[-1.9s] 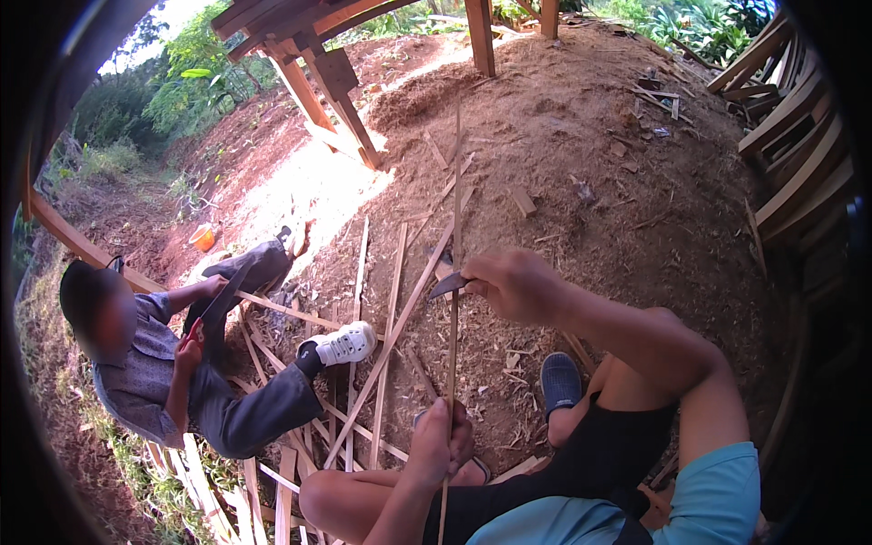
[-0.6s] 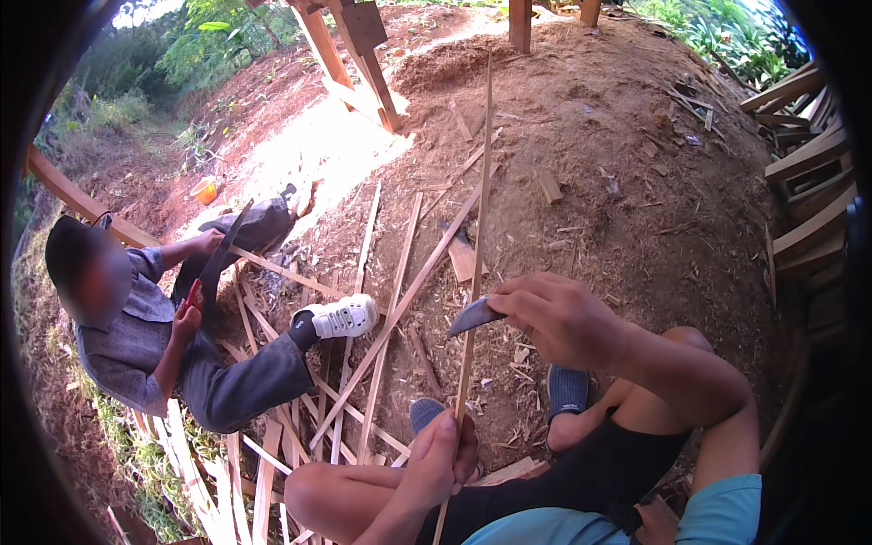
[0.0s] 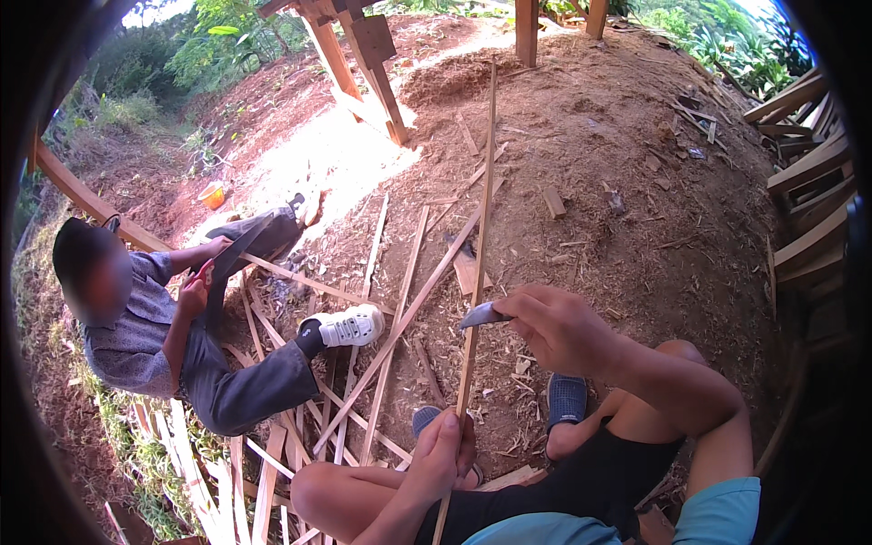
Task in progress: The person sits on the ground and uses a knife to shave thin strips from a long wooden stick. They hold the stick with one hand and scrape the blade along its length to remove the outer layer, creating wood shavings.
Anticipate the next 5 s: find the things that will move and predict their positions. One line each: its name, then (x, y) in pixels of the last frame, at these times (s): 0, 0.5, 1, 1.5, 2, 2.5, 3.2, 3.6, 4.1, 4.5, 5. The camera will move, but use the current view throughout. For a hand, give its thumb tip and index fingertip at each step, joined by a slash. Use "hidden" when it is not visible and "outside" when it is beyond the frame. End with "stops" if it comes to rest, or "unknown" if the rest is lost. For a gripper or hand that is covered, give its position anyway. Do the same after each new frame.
long thin wooden strip: (470, 347) (465, 297) (599, 255) (559, 253) (495, 275) (436, 253) (433, 227) (464, 233) (453, 232) (422, 245) (428, 246)
knife with wooden handle: (504, 312) (563, 255) (633, 254) (599, 264) (549, 242) (493, 231) (470, 220) (477, 222) (487, 226) (462, 205) (455, 234)
left hand: (450, 414)/(472, 434) (464, 420)/(464, 421) (534, 452)/(531, 458) (544, 329)/(561, 332) (477, 308)/(505, 334) (422, 284)/(453, 276) (422, 256)/(451, 263) (458, 256)/(480, 269) (440, 243)/(471, 252) (408, 239)/(435, 245) (419, 246)/(441, 260)
right hand: (518, 327)/(504, 308) (559, 256)/(545, 236) (619, 200)/(602, 219) (572, 228)/(565, 247) (540, 249)/(525, 230) (483, 242)/(479, 203) (475, 222)/(463, 200) (506, 228)/(487, 206) (496, 240)/(481, 210) (466, 217)/(449, 184) (465, 253)/(447, 230)

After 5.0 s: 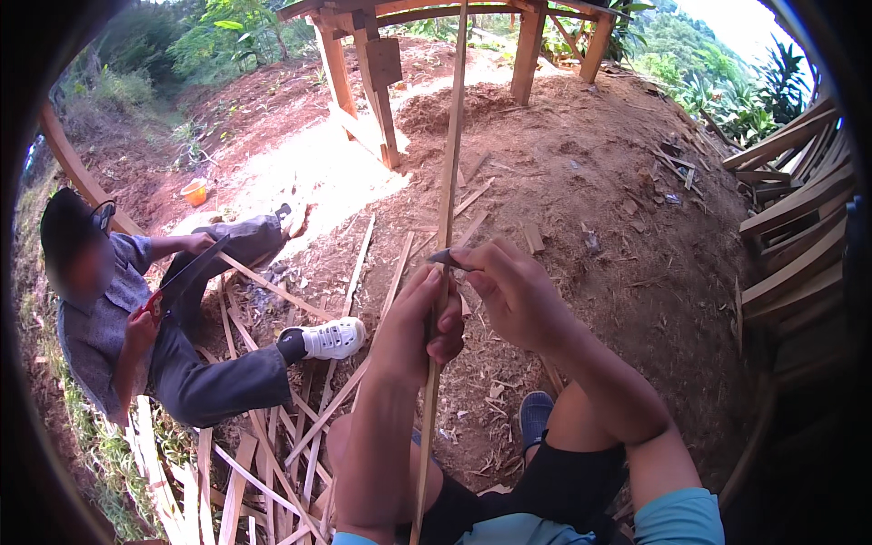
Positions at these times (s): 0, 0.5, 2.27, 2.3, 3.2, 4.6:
long thin wooden strip: (441, 270) (463, 278) (484, 268) (485, 266) (486, 278) (481, 284)
knife with wooden handle: (466, 262) (492, 273) (526, 277) (525, 275) (526, 267) (510, 264)
left hand: (433, 269)/(451, 283) (454, 279)/(468, 292) (469, 271)/(491, 292) (468, 271)/(492, 292) (474, 281)/(492, 308) (462, 305)/(485, 331)
right hand: (472, 278)/(460, 257) (498, 284)/(493, 269) (513, 281)/(517, 268) (510, 284)/(514, 271) (516, 270)/(521, 261) (495, 276)/(506, 260)

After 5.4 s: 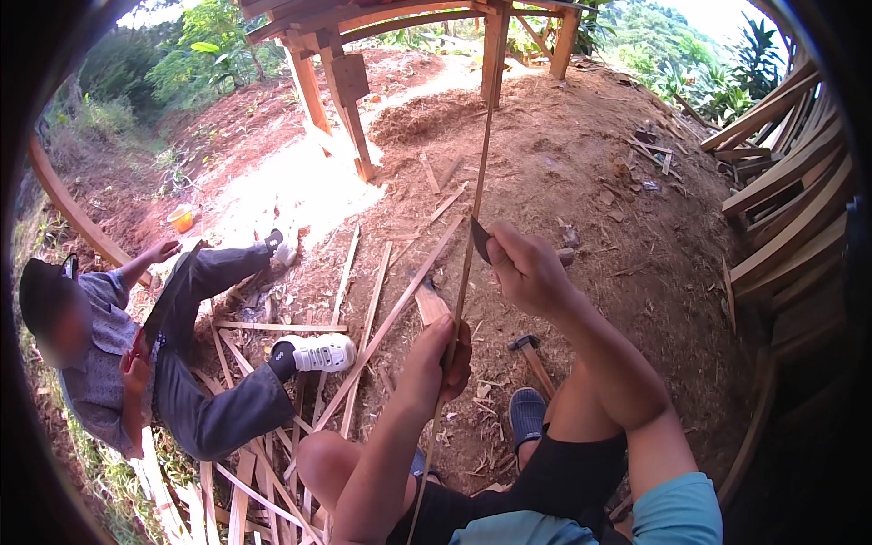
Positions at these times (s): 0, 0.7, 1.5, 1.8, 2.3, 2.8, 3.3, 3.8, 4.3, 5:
long thin wooden strip: (462, 293) (460, 302) (465, 305) (477, 298) (480, 300) (483, 291) (476, 286) (459, 294) (449, 302) (454, 309)
knife with wooden handle: (511, 251) (523, 242) (535, 237) (547, 230) (544, 237) (543, 246) (529, 267) (511, 290) (504, 286) (522, 269)
left hand: (443, 317)/(468, 341) (445, 323)/(468, 348) (445, 330)/(465, 359) (455, 331)/(477, 358) (460, 330)/(476, 364) (456, 344)/(471, 375) (448, 345)/(466, 377) (435, 344)/(458, 374) (421, 354)/(450, 384) (422, 352)/(451, 387)
right hand: (490, 244)/(497, 249) (483, 247)/(493, 250) (505, 226)/(509, 227) (526, 212)/(527, 217) (512, 232)/(519, 242) (517, 236)/(520, 241) (496, 267)/(506, 272) (472, 293)/(483, 298) (464, 289)/(478, 295) (485, 266)/(498, 274)

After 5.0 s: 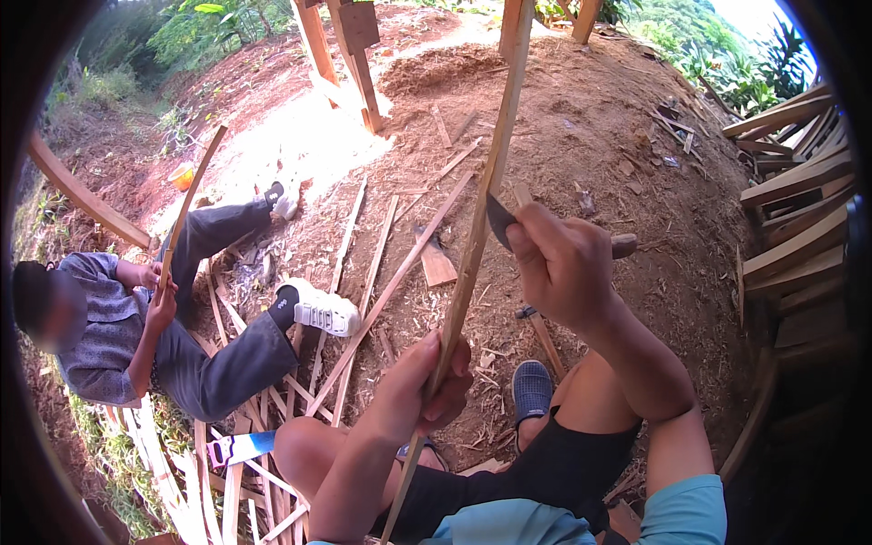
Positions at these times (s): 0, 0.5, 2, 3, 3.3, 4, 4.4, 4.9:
long thin wooden strip: (467, 279) (482, 257) (471, 272) (463, 287) (460, 284) (467, 274) (463, 277) (455, 289)
knife with wooden handle: (552, 238) (560, 228) (545, 252) (524, 269) (530, 274) (528, 284) (531, 275) (513, 306)
right hand: (509, 231)/(523, 241) (520, 221)/(529, 233) (491, 258)/(510, 269) (479, 276)/(499, 286) (490, 268)/(505, 279) (477, 294)/(500, 302) (474, 287)/(499, 296) (467, 305)/(490, 312)

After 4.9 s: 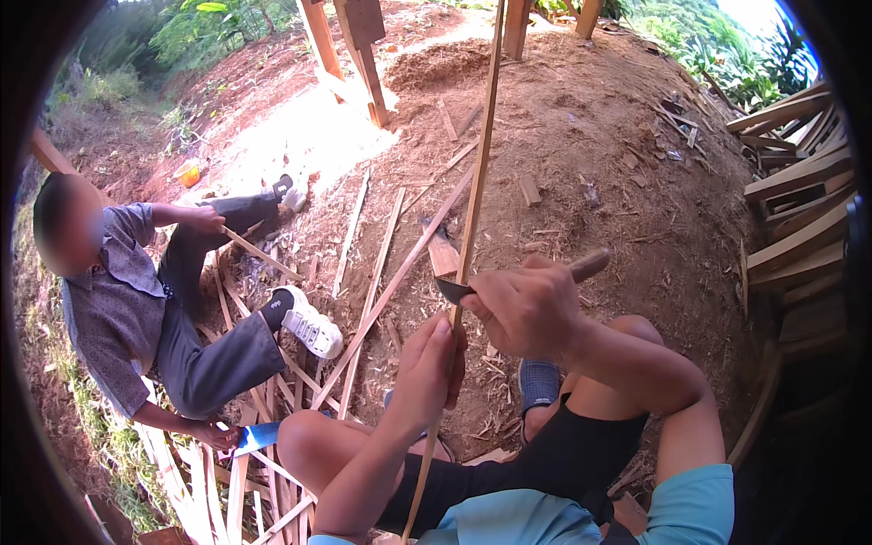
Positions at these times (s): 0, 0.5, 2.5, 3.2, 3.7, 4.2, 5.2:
long thin wooden strip: (463, 266) (461, 267) hidden hidden (454, 243) (401, 232) (435, 242)
knife with wooden handle: (520, 281) (510, 281) hidden hidden hidden (479, 252) (512, 209)
left hand: (441, 317)/(463, 347) (440, 313)/(462, 340) (557, 232)/(552, 232) (567, 226)/(563, 233) (444, 285)/(463, 297) (384, 293)/(405, 306) (407, 310)/(421, 339)
right hand: (475, 280)/(498, 288) (464, 289)/(490, 297) (450, 234)/(451, 230) (516, 230)/(515, 225) (518, 212)/(513, 205) (433, 222)/(433, 206) (476, 155)/(474, 179)

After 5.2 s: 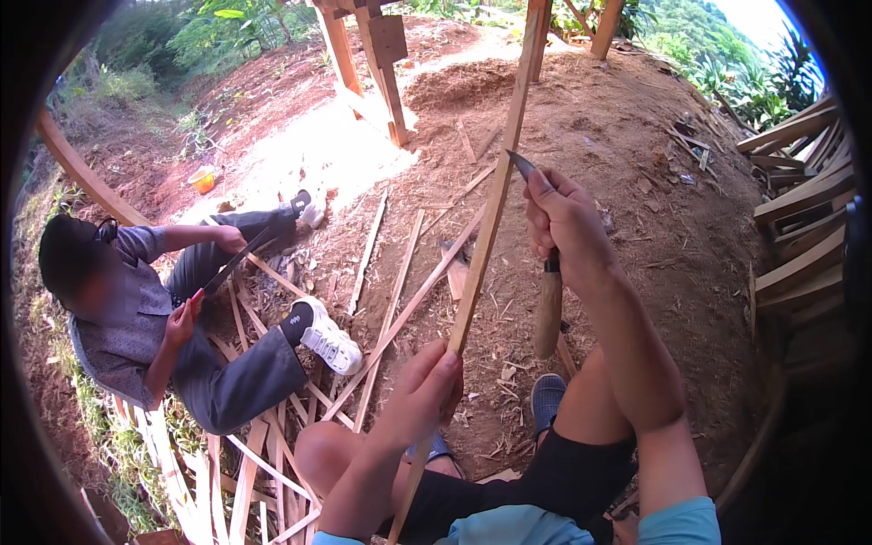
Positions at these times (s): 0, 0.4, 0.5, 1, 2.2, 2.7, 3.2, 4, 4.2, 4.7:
long thin wooden strip: (474, 279) (465, 274) (484, 280) (467, 263) (478, 257) (469, 302) (464, 299) (474, 294) (474, 291) (490, 287)
knife with wooden handle: (550, 252) (524, 318) (572, 261) (570, 276) (510, 334) (530, 343) (531, 353) (533, 360) (539, 344) (586, 292)
left hand: (445, 344)/(456, 371) (440, 354)/(450, 373) (452, 361)/(459, 379) (446, 343)/(458, 364) (448, 331)/(468, 357) (445, 349)/(466, 385) (440, 358)/(463, 389) (454, 363)/(465, 388) (454, 364)/(461, 396) (462, 372)/(470, 401)
right hand: (518, 197)/(515, 221) (475, 263)/(484, 288) (539, 198)/(539, 225) (543, 239)/(544, 253) (496, 303)/(489, 309) (484, 296)/(485, 315) (481, 307)/(484, 330) (484, 319)/(487, 343) (493, 299)/(493, 327) (574, 201)/(564, 232)

